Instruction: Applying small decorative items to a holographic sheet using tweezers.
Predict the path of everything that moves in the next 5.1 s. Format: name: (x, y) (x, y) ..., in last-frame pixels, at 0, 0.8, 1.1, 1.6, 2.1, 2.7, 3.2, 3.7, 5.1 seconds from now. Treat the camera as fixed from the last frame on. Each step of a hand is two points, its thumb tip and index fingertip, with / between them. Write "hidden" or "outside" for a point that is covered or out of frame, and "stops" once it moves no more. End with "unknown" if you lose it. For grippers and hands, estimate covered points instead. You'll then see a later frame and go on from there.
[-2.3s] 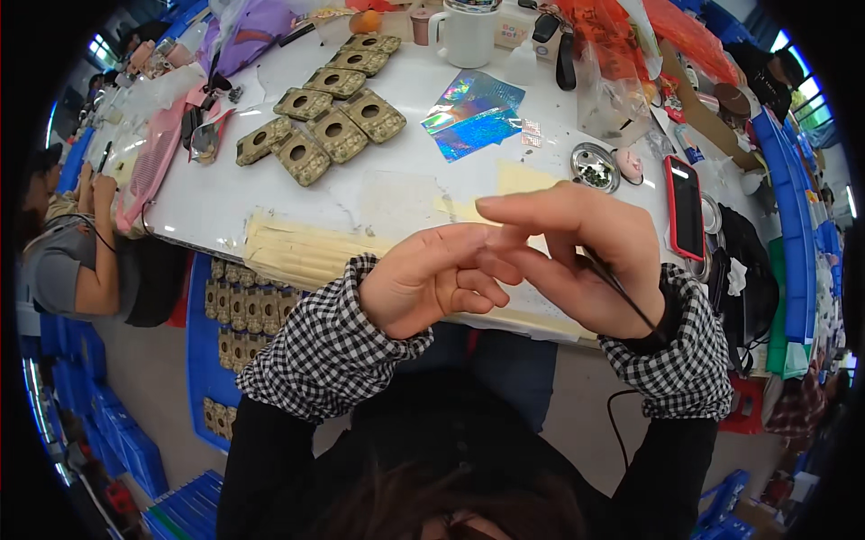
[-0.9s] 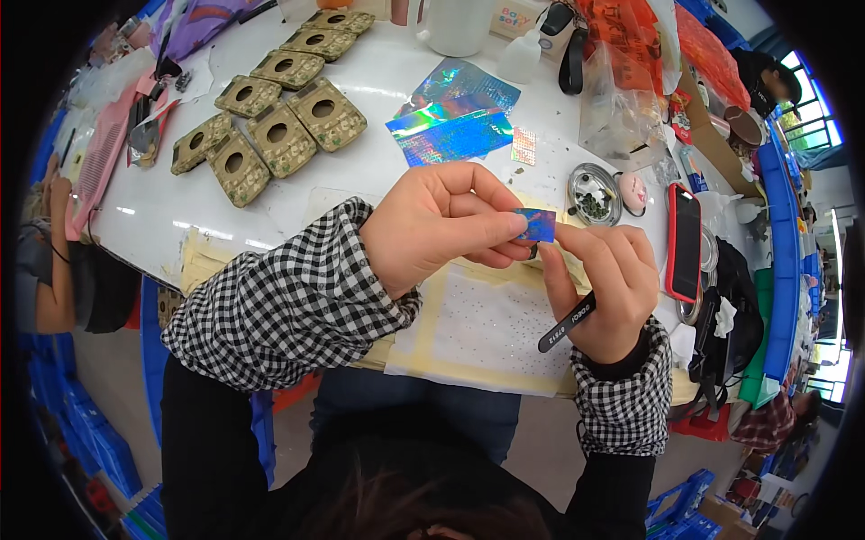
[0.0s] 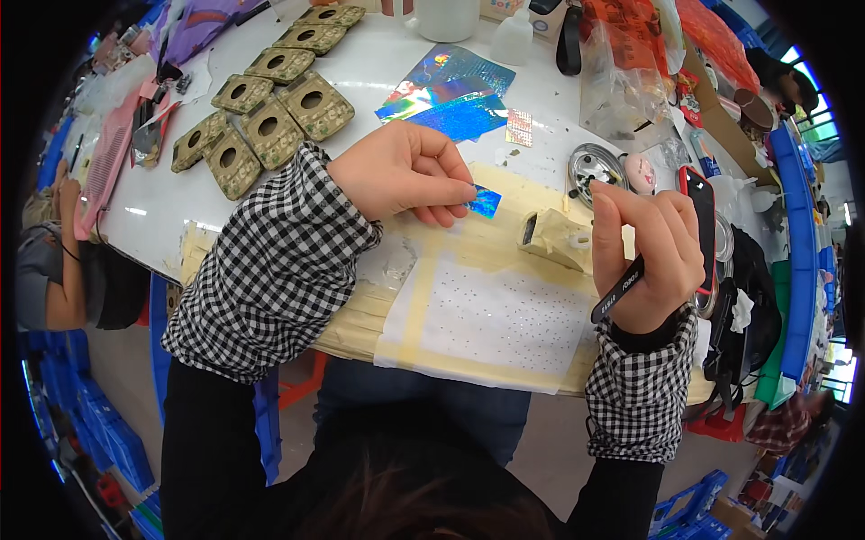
black tweezers: (620, 288) (633, 284) (650, 288) (691, 238) (609, 268) (648, 304) (651, 302) (653, 302) (582, 291)
large dotted holographic sheet: (450, 117) (448, 123) (450, 109) (508, 126) (486, 162) (549, 202) (561, 177) (565, 173) (487, 156)
left hand: (471, 192)/(463, 195) (441, 123)/(406, 95) (437, 101)/(406, 77) (492, 133)/(504, 116) (487, 172)/(496, 148) (503, 156)/(547, 175) (532, 216)/(550, 196) (544, 216)/(568, 191) (517, 192)/(524, 169)
right hand: (599, 196)/(606, 193) (605, 194)/(612, 190) (626, 206)/(626, 186) (763, 300)/(651, 171) (552, 304)/(578, 238) (589, 225)/(637, 236) (603, 212)/(644, 230) (606, 212)/(644, 235) (542, 261)/(557, 240)

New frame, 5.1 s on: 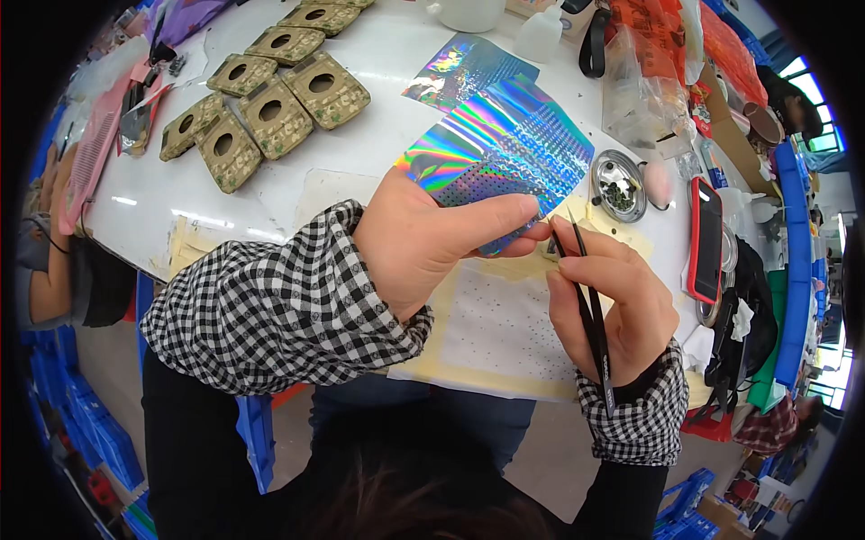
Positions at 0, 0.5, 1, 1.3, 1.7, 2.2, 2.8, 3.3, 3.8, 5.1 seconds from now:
black tweezers: (591, 308) (592, 308) (598, 307) (694, 313) (696, 288) (692, 285) (687, 287) (661, 298) (660, 329) (609, 343)
large dotted holographic sheet: (497, 158) (500, 153) (501, 154) (543, 121) (566, 175) (558, 173) (562, 166) (533, 159) (519, 152) (517, 165)
left hand: (531, 203)/(538, 176) (529, 205)/(537, 177) (529, 207)/(540, 178) (528, 194)/(543, 172) (525, 234)/(541, 200) (525, 225)/(532, 185) (526, 219)/(535, 168) (538, 209)/(552, 193) (535, 203)/(533, 166) (542, 237)/(546, 200)
right hand: (550, 274)/(569, 256) (554, 269)/(572, 256) (557, 269)/(575, 256) (695, 336)/(670, 246) (651, 224)/(681, 229) (648, 219)/(675, 225) (644, 221)/(673, 232) (604, 242)/(642, 241) (601, 398)/(657, 261) (530, 358)/(574, 284)

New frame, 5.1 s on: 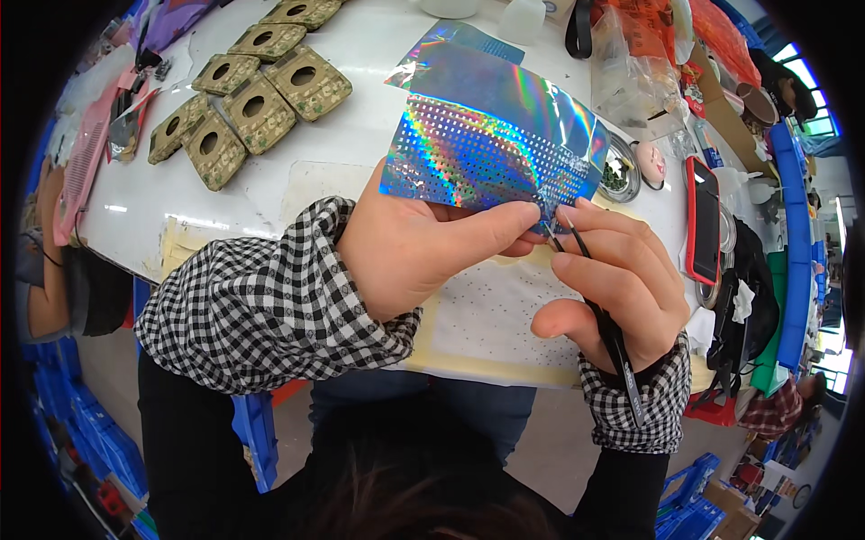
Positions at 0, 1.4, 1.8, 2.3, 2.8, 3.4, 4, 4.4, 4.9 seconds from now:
large dotted holographic sheet: (497, 143) (497, 150) (502, 140) (493, 124) (485, 121) (483, 122) stops
left hand: (527, 214)/(530, 177) (521, 205)/(540, 194) (525, 202)/(528, 168) (520, 189)/(520, 143) (515, 187)/(530, 163) (514, 195)/(534, 171) (521, 200)/(525, 171) (514, 197)/(531, 176) (510, 195)/(530, 177)
right hand: (521, 340)/(563, 261) (512, 322)/(559, 265) (531, 318)/(581, 243) (547, 265)/(573, 232) (552, 257)/(574, 242) (555, 255)/(577, 246) (551, 255)/(567, 246) (559, 252)/(581, 240) (549, 257)/(573, 249)

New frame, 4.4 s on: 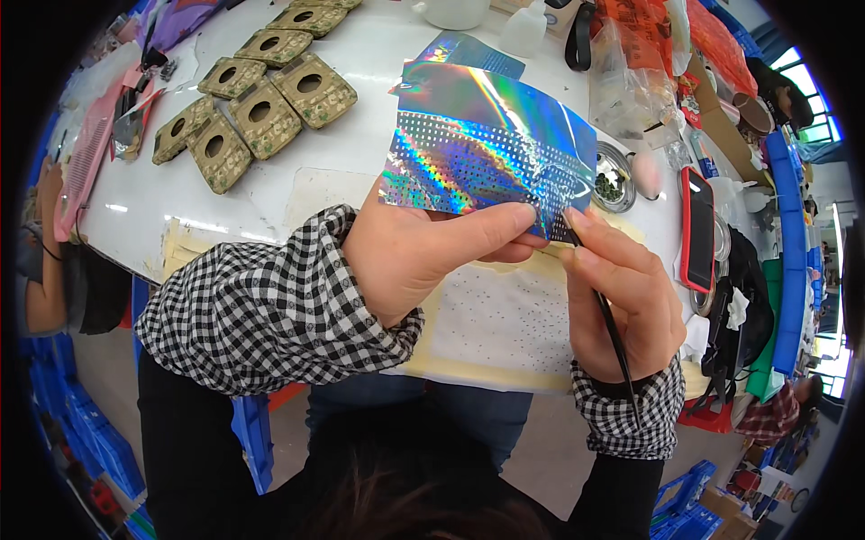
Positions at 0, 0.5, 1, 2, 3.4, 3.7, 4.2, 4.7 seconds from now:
black tweezers: (608, 317) (595, 321) (596, 318) (619, 316) (529, 354) (519, 356) (514, 355) (555, 339)
large dotted holographic sheet: (492, 147) (490, 141) (490, 140) (495, 148) (453, 99) (439, 93) (450, 99) (462, 106)
left hand: (519, 209)/(535, 188) (515, 206)/(534, 189) (517, 208)/(534, 185) (515, 207)/(532, 189) (479, 109)/(500, 118) (481, 112)/(493, 116) (471, 111)/(487, 111) (489, 133)/(506, 130)
right hand: (560, 261)/(582, 250) (551, 266)/(574, 258) (553, 266)/(570, 259) (565, 262)/(590, 253) (507, 331)/(490, 316) (505, 335)/(485, 317) (498, 343)/(480, 327) (523, 306)/(504, 287)

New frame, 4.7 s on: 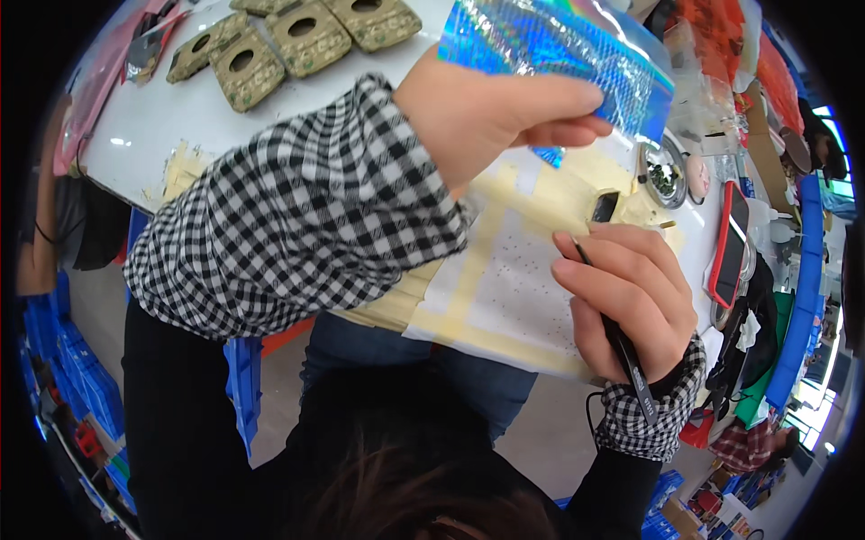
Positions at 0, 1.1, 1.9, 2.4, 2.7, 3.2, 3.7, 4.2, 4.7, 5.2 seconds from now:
black tweezers: (614, 329) (690, 323) (687, 325) (683, 306) (687, 300) (680, 297) (678, 298) (678, 298) (673, 301) (672, 302)
large dotted holographic sheet: (561, 57) (614, 96) (624, 118) (607, 126) (617, 128) (615, 133) (623, 135) (624, 135) (614, 136) (614, 137)
left hand: (591, 92)/(600, 95) (609, 162)/(620, 135) (616, 171)/(626, 149) (607, 161)/(616, 108) (609, 170)/(617, 108) (615, 179)/(617, 120) (615, 184)/(619, 121) (609, 186)/(618, 127) (610, 179)/(616, 115) (611, 170)/(611, 114)
right hand: (580, 287)/(574, 263) (653, 264)/(687, 232) (646, 274)/(667, 242) (638, 272)/(642, 238) (644, 259)/(658, 222) (636, 251)/(657, 225) (631, 247)/(651, 225) (626, 245)/(651, 224) stops

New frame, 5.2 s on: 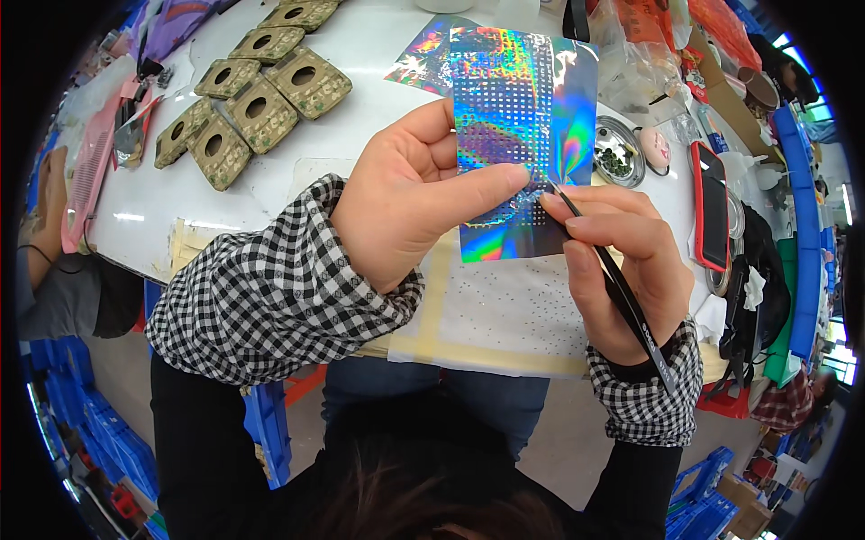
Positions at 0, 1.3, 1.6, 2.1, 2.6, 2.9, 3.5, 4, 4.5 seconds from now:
black tweezers: (618, 282) (618, 284) (621, 287) (618, 287) (609, 290) (592, 298) (579, 306) (585, 303) (593, 306)
left hand: (520, 176)/(522, 122) (520, 168)/(525, 128) (521, 181)/(536, 136) (529, 186)/(530, 125) (518, 184)/(530, 129) (520, 178)/(535, 137) (520, 177)/(532, 131) (522, 179)/(536, 125) (531, 180)/(540, 131)
right hand: (560, 242)/(574, 218) (556, 250)/(579, 224) (559, 254)/(582, 231) (562, 253)/(579, 232) (561, 251)/(574, 230) (544, 251)/(559, 230) (538, 262)/(538, 223) (539, 269)/(540, 223) (538, 280)/(543, 228)

